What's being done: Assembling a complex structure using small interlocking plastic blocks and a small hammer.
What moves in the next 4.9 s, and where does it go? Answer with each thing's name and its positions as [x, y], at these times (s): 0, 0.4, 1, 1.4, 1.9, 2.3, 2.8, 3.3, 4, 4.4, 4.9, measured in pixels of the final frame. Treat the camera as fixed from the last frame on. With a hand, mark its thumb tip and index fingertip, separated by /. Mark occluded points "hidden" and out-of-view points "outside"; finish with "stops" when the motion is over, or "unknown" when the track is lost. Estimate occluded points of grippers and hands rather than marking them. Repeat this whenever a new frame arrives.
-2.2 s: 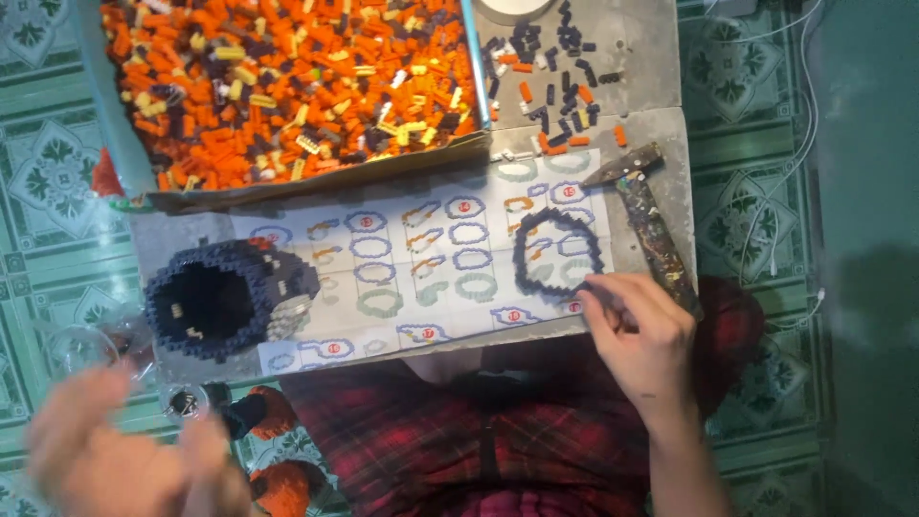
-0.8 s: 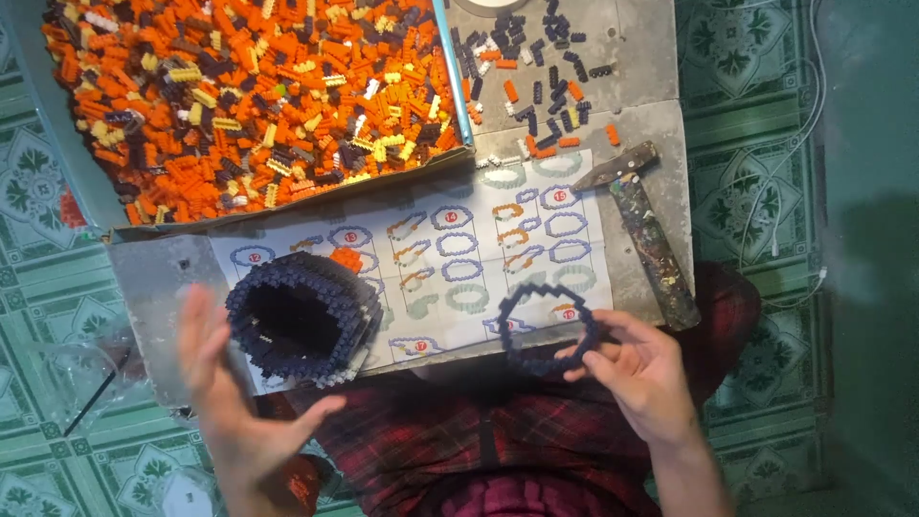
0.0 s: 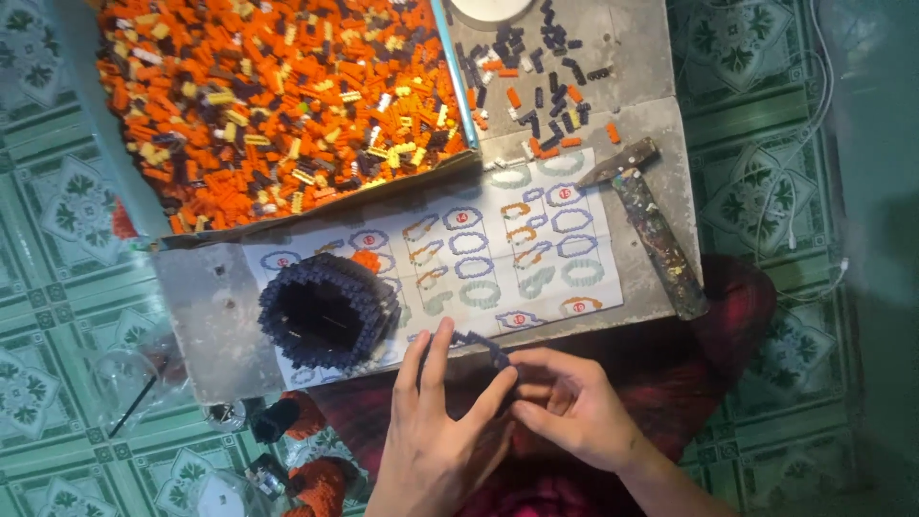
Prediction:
dark blue hollow block model: [329, 312] [329, 312] [329, 312] [329, 312] [329, 312] [329, 312] [320, 311] [319, 320] [492, 286] stops
dark blue block ring: [471, 368] [437, 390] [310, 356] [298, 319] [314, 305] [315, 304] [309, 310] [311, 317] [491, 286] stops
left hand: [507, 413]/[509, 373] [466, 428]/[478, 402] [356, 400]/[345, 371] [337, 362]/[326, 319] [358, 351]/[356, 312] [359, 348]/[358, 312] [307, 357]/[328, 305] [266, 349]/[250, 262] [473, 332]/[443, 245] [459, 322]/[459, 251] [460, 324]/[453, 244]
right hand: [513, 410]/[505, 365] [486, 441]/[472, 397] [489, 419]/[468, 393] [502, 399]/[481, 374] [496, 393]/[476, 371] [491, 396]/[471, 374] [382, 393]/[369, 345] [343, 363]/[328, 332] [515, 326]/[515, 278] [514, 326]/[514, 279] [521, 318]/[535, 226]

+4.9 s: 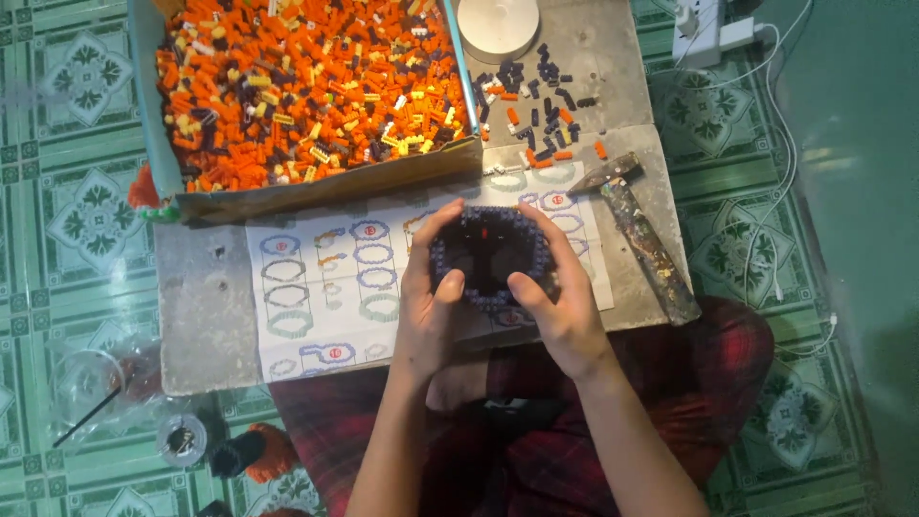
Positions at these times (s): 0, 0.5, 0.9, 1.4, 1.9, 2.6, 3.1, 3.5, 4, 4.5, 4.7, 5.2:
dark blue hollow block model: [490, 258] [488, 259] [520, 322] [572, 358] [585, 370] [584, 378] [576, 375] [581, 391] [576, 394] [576, 396] [578, 390] [573, 397]
left hand: [458, 274]/[455, 207] [457, 273]/[452, 201] [491, 374]/[464, 261] [576, 447]/[546, 310] [602, 465]/[550, 304] [599, 484]/[550, 311] [593, 452]/[556, 331] [615, 486]/[580, 324] [604, 472]/[577, 372] [592, 482]/[568, 373] [588, 475]/[567, 370] [586, 478]/[557, 377]
right hand: [518, 278]/[533, 202] [518, 275]/[525, 205] [555, 384]/[577, 294] [639, 419]/[634, 333] [664, 405]/[641, 350] [666, 418]/[640, 368] [653, 417]/[630, 364] [615, 465]/[607, 399] [616, 465]/[606, 404] [620, 469]/[615, 405] [622, 464]/[613, 404] [614, 472]/[616, 406]

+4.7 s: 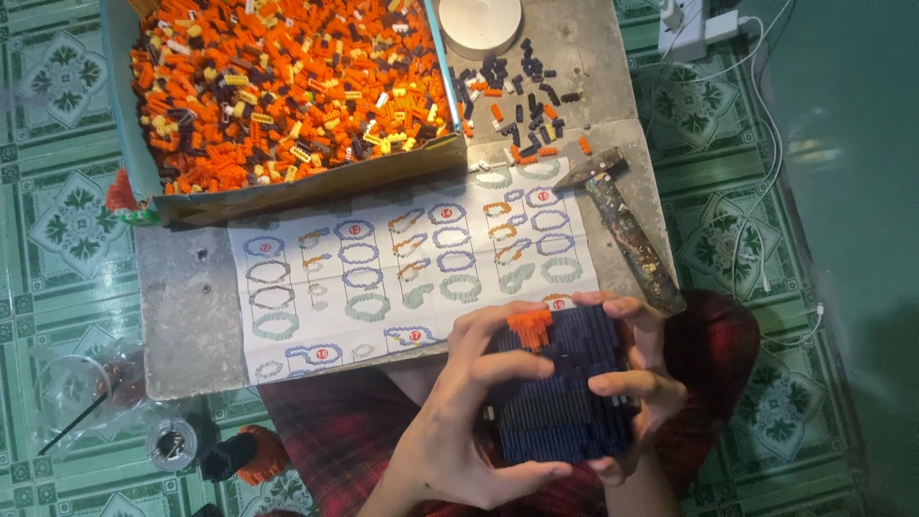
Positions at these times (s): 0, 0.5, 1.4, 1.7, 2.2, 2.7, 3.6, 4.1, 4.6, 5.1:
dark blue hollow block model: [559, 385] [553, 392] [469, 297] [464, 281] stops
small paint-speckled hammer: [622, 224] [622, 224] [622, 224] [612, 224] [556, 242] [506, 246] [536, 258] [557, 270] [566, 302] [590, 330]
left hand: [567, 469]/[545, 365] [564, 472]/[534, 372] [477, 345]/[439, 250] [483, 332]/[424, 237] [485, 327]/[422, 239] stops
right hand: [603, 458]/[594, 398] [595, 466]/[596, 399] [559, 294]/[554, 227] [608, 265]/[630, 213] [607, 322]/[582, 235] [579, 307]/[531, 240] [599, 321]/[567, 257] [615, 337]/[592, 274] [628, 362]/[599, 314] [636, 387]/[610, 342]

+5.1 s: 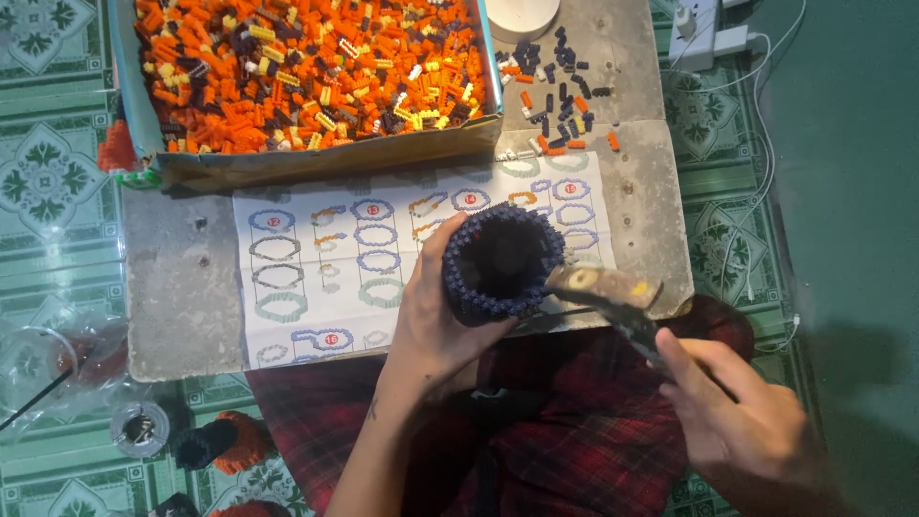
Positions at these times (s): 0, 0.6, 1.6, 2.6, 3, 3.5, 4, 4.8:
small paint-speckled hammer: [635, 325] [577, 340] [533, 312] [505, 266] [514, 271] [531, 256] [519, 243] [685, 265]
right hand: [669, 384]/[652, 338] [646, 388]/[610, 348] [602, 368]/[569, 324] [568, 330]/[540, 270] [572, 335]/[544, 283] [582, 317]/[559, 264] [588, 304]/[552, 251] [719, 329]/[717, 263]

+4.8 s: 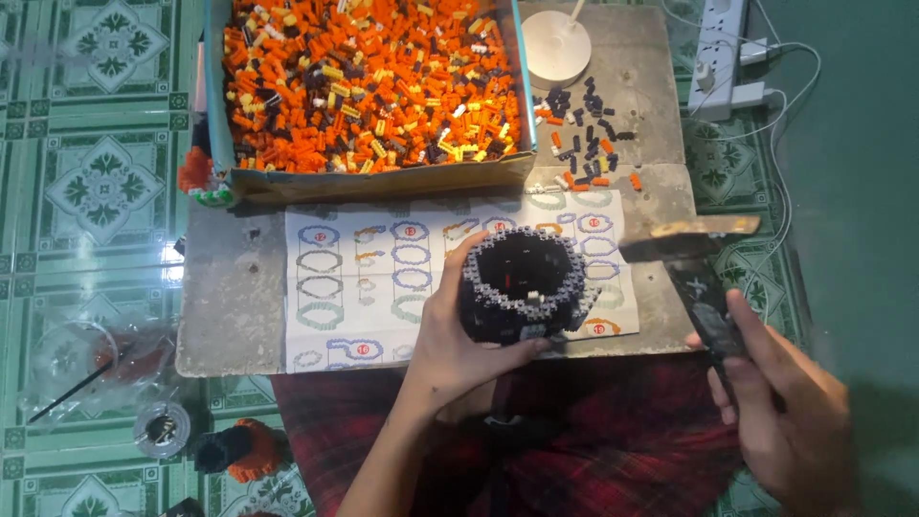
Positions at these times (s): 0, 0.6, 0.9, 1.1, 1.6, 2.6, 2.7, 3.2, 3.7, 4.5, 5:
dark blue hollow block model: [523, 284] [548, 281] [548, 309] [546, 321] [501, 390] [503, 297] [502, 297] [500, 297] [502, 286] [487, 422] [429, 378]
small paint-speckled hammer: [704, 297] [720, 312] [725, 318] [717, 318] [703, 324] [614, 299] [622, 297] [638, 306] [686, 324] [700, 348] [668, 331]
left hand: [546, 345]/[491, 234] [566, 314]/[514, 227] [543, 333]/[531, 263] [530, 348]/[534, 273] [497, 381]/[501, 262] [509, 353]/[470, 258] [507, 351]/[471, 257] [504, 345]/[470, 251] [518, 350]/[441, 251] [522, 398]/[433, 298] [354, 413]/[271, 324]
right hand: [737, 360]/[734, 297] [751, 371]/[749, 309] [753, 374]/[750, 315] [738, 380]/[742, 314] [719, 390]/[728, 325] [661, 374]/[645, 317] [658, 373]/[645, 316] [662, 381]/[662, 327] [701, 389]/[717, 336] [710, 405]/[730, 357] [693, 389]/[702, 342]

